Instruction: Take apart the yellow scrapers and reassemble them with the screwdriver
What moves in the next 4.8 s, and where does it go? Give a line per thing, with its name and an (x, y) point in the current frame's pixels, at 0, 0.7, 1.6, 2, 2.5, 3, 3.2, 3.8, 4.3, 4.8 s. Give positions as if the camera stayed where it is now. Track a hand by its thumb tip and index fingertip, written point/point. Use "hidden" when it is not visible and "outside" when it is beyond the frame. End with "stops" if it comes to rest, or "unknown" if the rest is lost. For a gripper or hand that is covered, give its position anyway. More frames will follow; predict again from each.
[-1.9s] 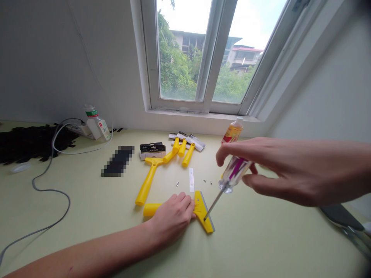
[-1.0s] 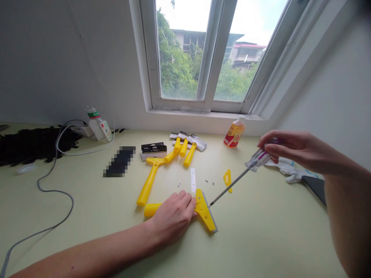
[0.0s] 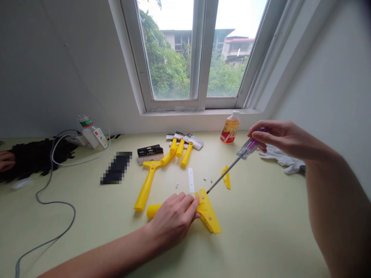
screwdriver with clear purple handle: (241, 156) (249, 152) (253, 150) (256, 149) (263, 148) (251, 144) (250, 150) (241, 162) stops
yellow scraper handle: (183, 211) (193, 197) (181, 185) (198, 174) (203, 176) (205, 174) (204, 173) (176, 183) (169, 187) (168, 188)
left hand: (198, 214)/(199, 202) (206, 199)/(206, 189) (197, 180)/(195, 178) (211, 181)/(212, 174) (214, 183)/(212, 180) (212, 180)/(212, 177) (213, 177)/(211, 175) (191, 187)/(187, 186) (187, 185)/(182, 183) (187, 188)/(179, 187)
right hand: (254, 137)/(252, 140) (257, 133)/(257, 140) (261, 133)/(262, 139) (267, 131)/(267, 138) (279, 128)/(277, 134) (259, 140)/(263, 140) (259, 149)/(256, 146) (234, 158)/(231, 153) (189, 169)/(188, 163) (191, 171)/(189, 172)

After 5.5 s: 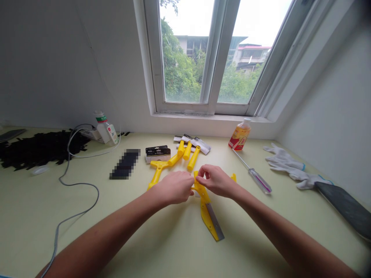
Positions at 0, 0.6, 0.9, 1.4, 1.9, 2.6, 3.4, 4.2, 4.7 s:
yellow scraper handle: (176, 191) (176, 191) (173, 183) (138, 185) (141, 188) (142, 184) stops
yellow clamp plate: (208, 220) (208, 220) (208, 220) (208, 220) (208, 219) (213, 210) (196, 181) (201, 177) (233, 184)
steel scraper blade: (214, 220) (214, 220) (214, 220) (214, 220) (214, 218) (217, 207) (203, 182) (196, 178) (200, 186)
left hand: (194, 194)/(189, 190) (195, 196)/(190, 193) (189, 187)/(184, 185) (156, 169)/(147, 170) (158, 170)/(145, 173) (187, 200)/(170, 193) (199, 180)/(201, 166) (203, 173)/(198, 163) (219, 239)/(219, 225)
right hand: (198, 177)/(200, 180) (200, 184)/(201, 178) (215, 176)/(214, 171) (221, 177)/(219, 175) (215, 220)/(204, 200) (229, 234)/(202, 195) (208, 202)/(200, 170) (204, 196)/(192, 158) (240, 190)/(224, 166)

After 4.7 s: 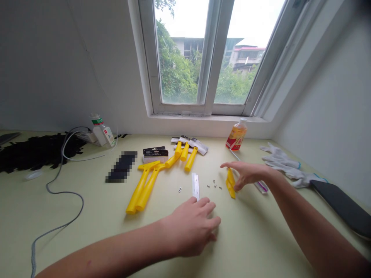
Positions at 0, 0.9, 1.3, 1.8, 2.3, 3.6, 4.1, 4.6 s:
screwdriver with clear purple handle: (249, 171) (249, 171) (249, 171) (249, 171) (249, 160) (237, 134) (244, 129) (318, 104)
yellow scraper: (191, 158) (191, 158) (191, 158) (186, 148) hidden (201, 172) (215, 173) (238, 145)
black and white cardboard sleeve: (199, 146) (199, 146) (199, 146) (196, 141) hidden (216, 157) (227, 172) (227, 171)
left hand: (216, 241)/(216, 226) (196, 266)/(199, 214) (191, 211)/(182, 184) (205, 145)/(203, 143) unknown
right hand: (237, 189)/(221, 167) (228, 174)/(222, 164) (223, 169)/(219, 164) (244, 166)/(243, 162) (252, 160)/(247, 151) (223, 145)/(222, 143) (232, 141)/(230, 138) (271, 122)/(274, 116)

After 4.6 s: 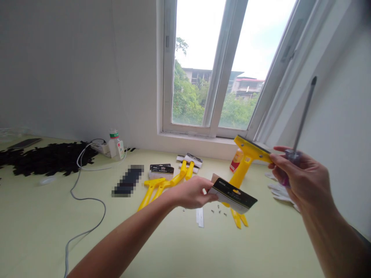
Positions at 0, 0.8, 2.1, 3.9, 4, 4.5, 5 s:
screwdriver with clear purple handle: (296, 148) (330, 154) (247, 158) hidden (255, 214) (246, 209) (238, 202)
yellow scraper: (241, 171) (259, 164) (212, 196) (193, 245) stops
black and white cardboard sleeve: (232, 195) (182, 153) (162, 172) stops
left hand: (217, 199)/(223, 202) (176, 157)/(175, 160) (226, 197)/(223, 190) (192, 259)/(211, 251) stops
right hand: (270, 153)/(272, 148) (296, 150)/(301, 146) (235, 164)/(234, 159) unknown

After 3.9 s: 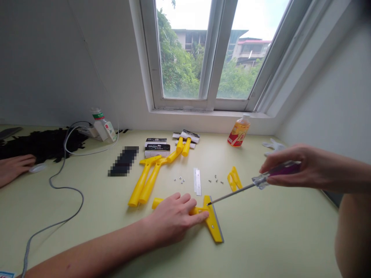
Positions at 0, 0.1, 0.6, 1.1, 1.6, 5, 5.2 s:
screwdriver with clear purple handle: hidden (256, 183) (246, 179) (239, 174) (236, 174) (227, 165) (224, 164)

